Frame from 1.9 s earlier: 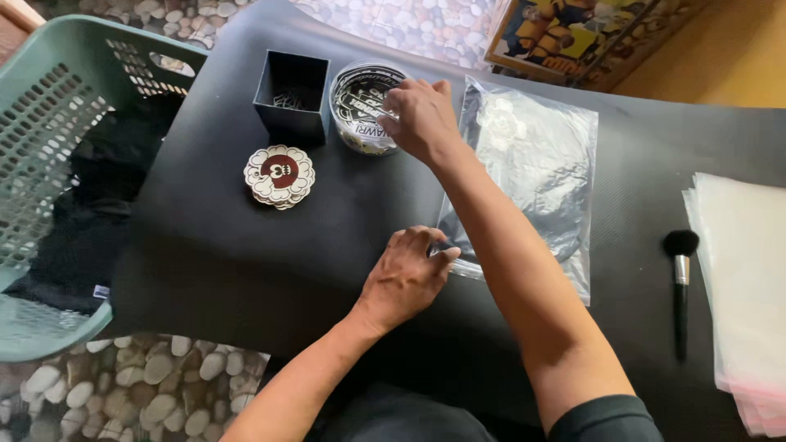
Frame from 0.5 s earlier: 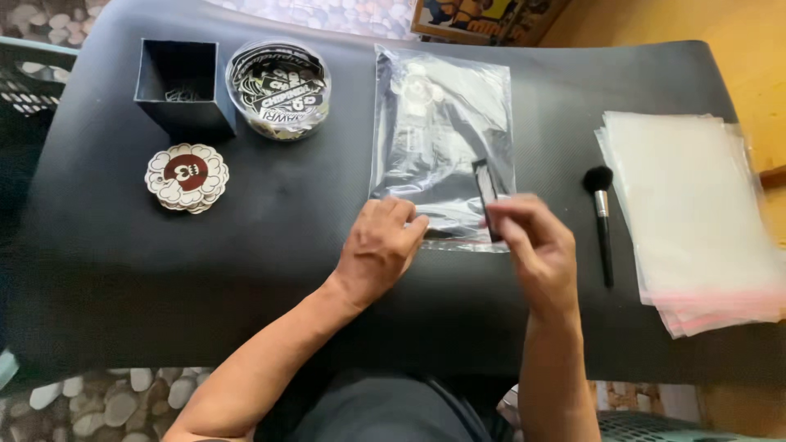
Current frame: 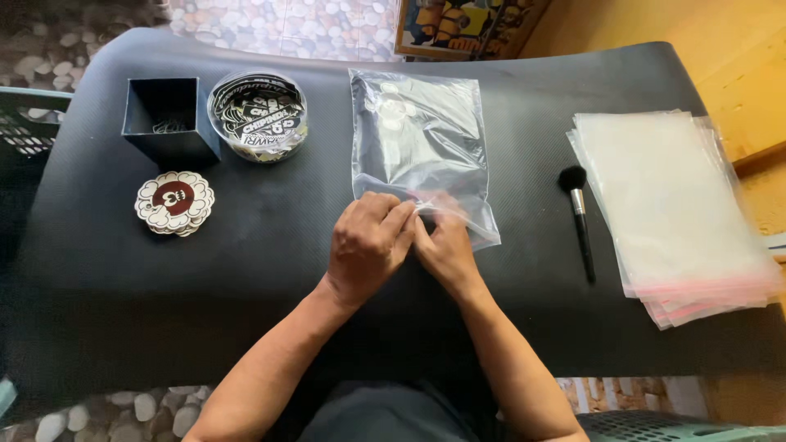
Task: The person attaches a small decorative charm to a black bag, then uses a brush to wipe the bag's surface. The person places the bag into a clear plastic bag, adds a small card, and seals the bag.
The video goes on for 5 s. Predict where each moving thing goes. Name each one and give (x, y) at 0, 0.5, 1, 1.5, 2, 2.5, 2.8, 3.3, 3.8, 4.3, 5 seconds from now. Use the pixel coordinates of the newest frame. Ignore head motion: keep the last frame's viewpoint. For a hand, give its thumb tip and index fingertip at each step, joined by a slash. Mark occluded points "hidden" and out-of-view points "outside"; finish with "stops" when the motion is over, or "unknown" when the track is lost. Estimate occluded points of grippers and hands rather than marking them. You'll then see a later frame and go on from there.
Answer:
clear zip bag with tagged black fabric item: (420, 153) (417, 161) (417, 161) (419, 160) (419, 161) (420, 162) (421, 164) (427, 201) (441, 205) (416, 226) (407, 217)
small black card with white lettering: (437, 191) (427, 182) (417, 175) (417, 175) (417, 175) (417, 175) (423, 178) (454, 221) (460, 221) (456, 206) (427, 175)
left hand: (415, 211)/(411, 207) (365, 245)/(377, 229) (357, 246)/(366, 231) (351, 250)/(362, 245) (351, 255)/(362, 245) (379, 214)/(353, 185) (364, 231)/(358, 204) (452, 323)/(459, 295) (367, 160)/(348, 144) (375, 316)/(339, 308) (376, 128)/(350, 124)
right hand: (408, 213)/(408, 201) (462, 263)/(468, 249) (498, 237)/(507, 222) (497, 242)/(504, 222) (498, 243)/(501, 226) (500, 243)/(501, 227) (510, 237)/(511, 224) (488, 275)/(490, 288) (506, 268)/(512, 262) (507, 198)/(514, 175) (465, 116)/(469, 102)

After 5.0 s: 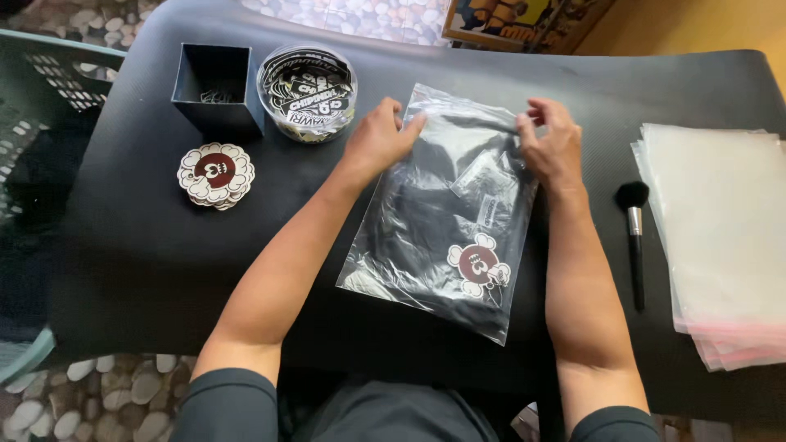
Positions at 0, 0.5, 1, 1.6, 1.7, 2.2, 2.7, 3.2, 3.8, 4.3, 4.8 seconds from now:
clear zip bag with tagged black fabric item: (445, 215) (441, 215) (448, 221) (446, 225) (446, 225) (446, 231) (444, 226) (441, 229) (439, 230) (442, 229) (450, 222)
left hand: (426, 119)/(398, 112) (426, 93)/(417, 98) (412, 97)/(402, 89) (468, 140)/(462, 135) (468, 141)/(462, 135) (441, 115)/(432, 104) (471, 114)/(470, 108) (508, 160)/(514, 143) (498, 123)/(493, 117) (482, 119)/(469, 113) (490, 110)/(476, 105)
right hand: (522, 116)/(528, 101) (547, 117)/(566, 108) (544, 103)/(556, 112) (520, 131)/(528, 131) (520, 132)/(528, 133) (545, 131)/(550, 123) (548, 137)/(547, 124) (543, 130)/(543, 119) (534, 135)/(538, 114) (538, 131)/(541, 112) (550, 118)/(554, 98)

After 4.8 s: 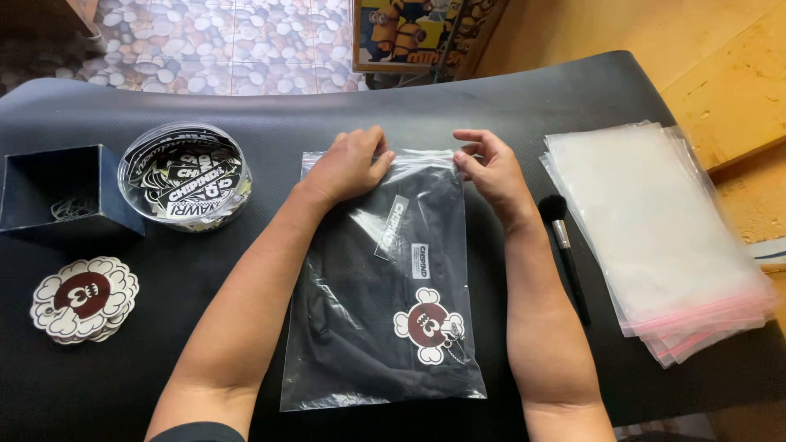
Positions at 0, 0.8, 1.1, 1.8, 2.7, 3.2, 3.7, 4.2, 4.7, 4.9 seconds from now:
small black card with white lettering: (392, 227) (389, 233) (384, 243) (378, 240) (378, 242) (378, 243) (379, 243) stops
left hand: (396, 157)/(381, 154) (386, 160)/(383, 162) (381, 160)/(375, 167) (400, 160)/(397, 159) (402, 160)/(398, 159) (401, 160)/(399, 163) (405, 158)/(400, 162) (407, 157)/(401, 162) stops
right hand: (457, 154)/(456, 134) (440, 159)/(449, 144) (424, 175)/(424, 150) (434, 164)/(429, 162) (438, 157)/(437, 160) (436, 157)/(434, 157) (441, 154)/(436, 158) (443, 152)/(440, 156) stops

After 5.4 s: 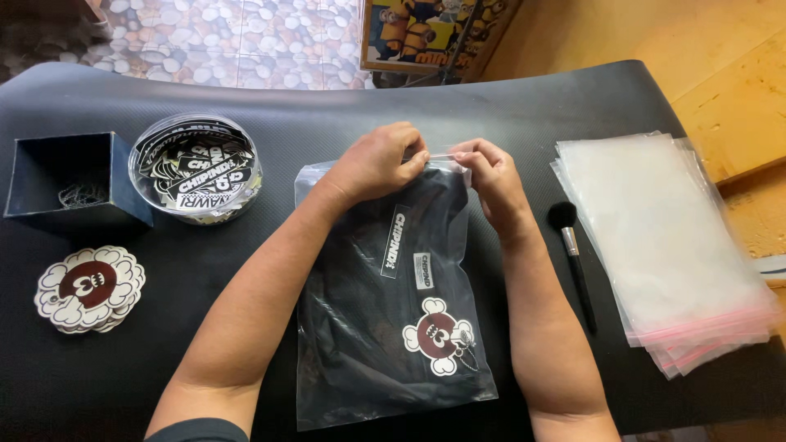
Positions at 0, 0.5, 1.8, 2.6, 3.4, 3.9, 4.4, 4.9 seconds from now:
right hand: (455, 152)/(447, 150) (449, 153)/(449, 156) (452, 151)/(444, 156) (452, 146)/(446, 152) (436, 157)/(437, 158) (439, 156)/(439, 154) stops

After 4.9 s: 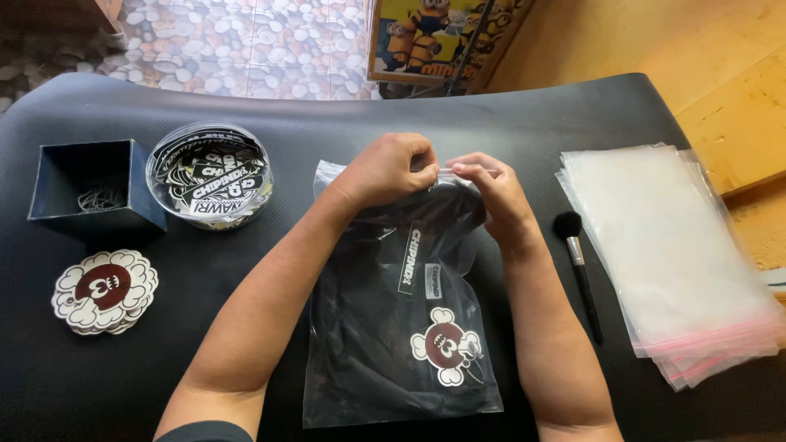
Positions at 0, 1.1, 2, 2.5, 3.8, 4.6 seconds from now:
left hand: (440, 175)/(428, 173) (419, 169)/(412, 170) (408, 162)/(404, 171) (408, 164)/(407, 170) (412, 168)/(400, 168) (424, 173)/(419, 171)

